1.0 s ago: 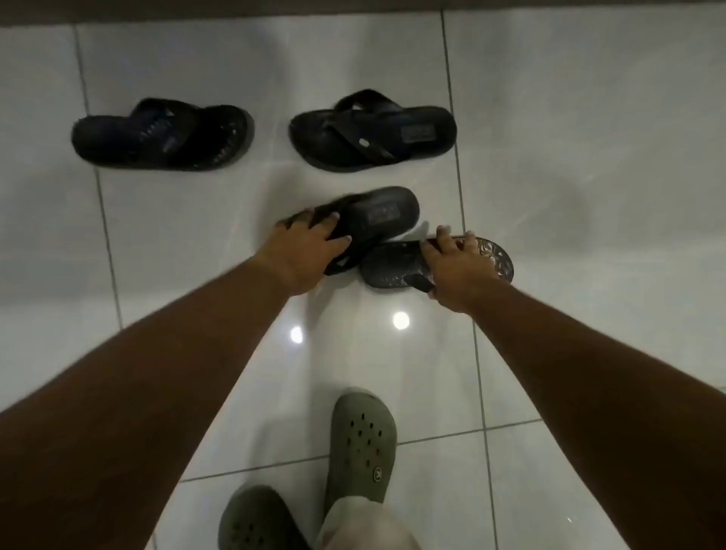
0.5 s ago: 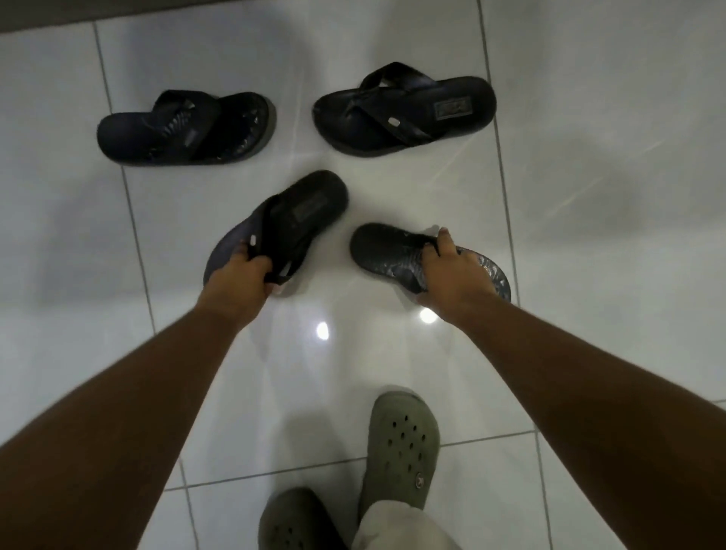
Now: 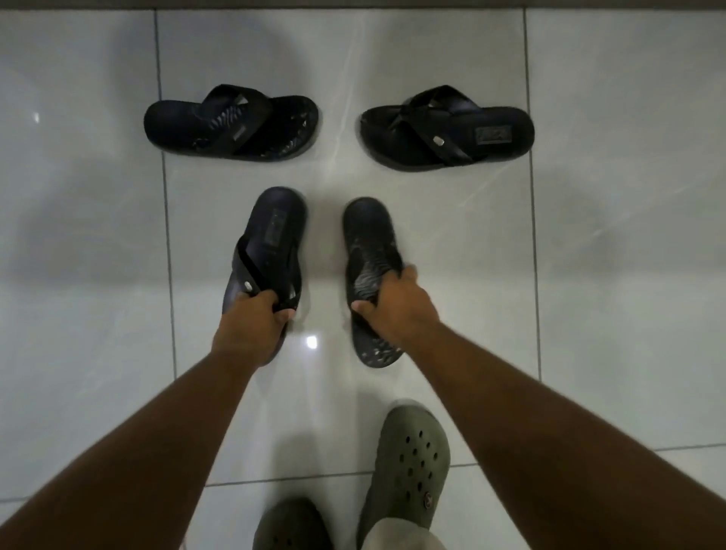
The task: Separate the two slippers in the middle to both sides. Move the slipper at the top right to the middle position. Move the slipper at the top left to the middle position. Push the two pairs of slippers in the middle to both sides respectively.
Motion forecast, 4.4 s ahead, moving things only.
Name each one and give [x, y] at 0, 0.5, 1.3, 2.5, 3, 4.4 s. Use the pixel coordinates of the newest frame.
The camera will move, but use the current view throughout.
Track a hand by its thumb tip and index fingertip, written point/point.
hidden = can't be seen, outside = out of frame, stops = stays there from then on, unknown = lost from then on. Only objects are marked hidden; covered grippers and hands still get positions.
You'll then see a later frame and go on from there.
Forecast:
black flip-flop with gray heel label: [265, 272] [226, 266] [204, 284] [215, 362] [215, 362] [94, 333]
black flip-flop with white worn pattern: [373, 280] [464, 258] [482, 263] [491, 241] [482, 280] [412, 326]
black flip-flop with gray heel label: [446, 133] [446, 133] [296, 274] [291, 297] [291, 297] [179, 329]
black flip-flop with white worn pattern: [231, 125] [231, 125] [231, 125] [279, 143] [407, 276] [412, 302]
left hand: [289, 306]/[277, 310] [258, 290]/[243, 298] [234, 320]/[220, 307] [325, 158]/[294, 141] [417, 322]/[407, 301] [144, 364]/[142, 328]
right hand: [353, 303]/[392, 280] [463, 225]/[490, 204] [310, 311]/[305, 278] [454, 268]/[489, 224] [480, 329]/[473, 270] [199, 326]/[242, 301]

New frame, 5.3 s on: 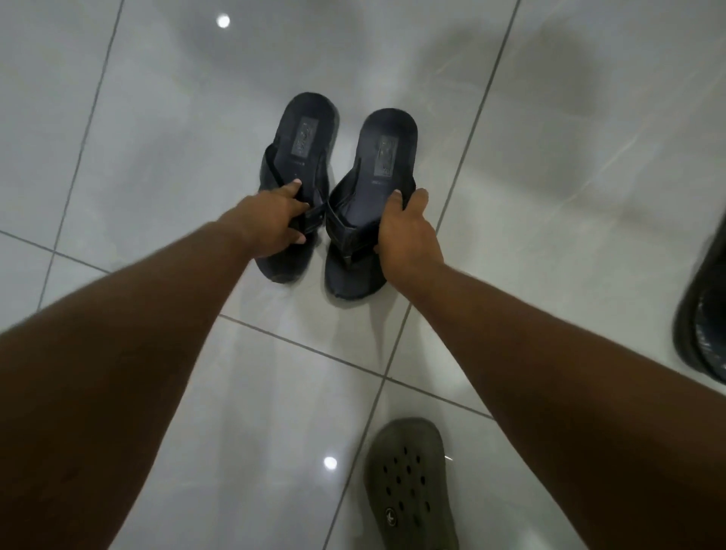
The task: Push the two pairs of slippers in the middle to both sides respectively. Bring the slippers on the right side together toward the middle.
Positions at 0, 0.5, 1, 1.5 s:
black flip-flop with gray heel label: [296, 187] [369, 203] hidden hidden
black flip-flop with white worn pattern: [706, 312] [706, 312] outside outside
left hand: [301, 239]/[307, 201] [599, 333]/[617, 249] outside outside
right hand: [388, 241]/[407, 192] outside outside outside

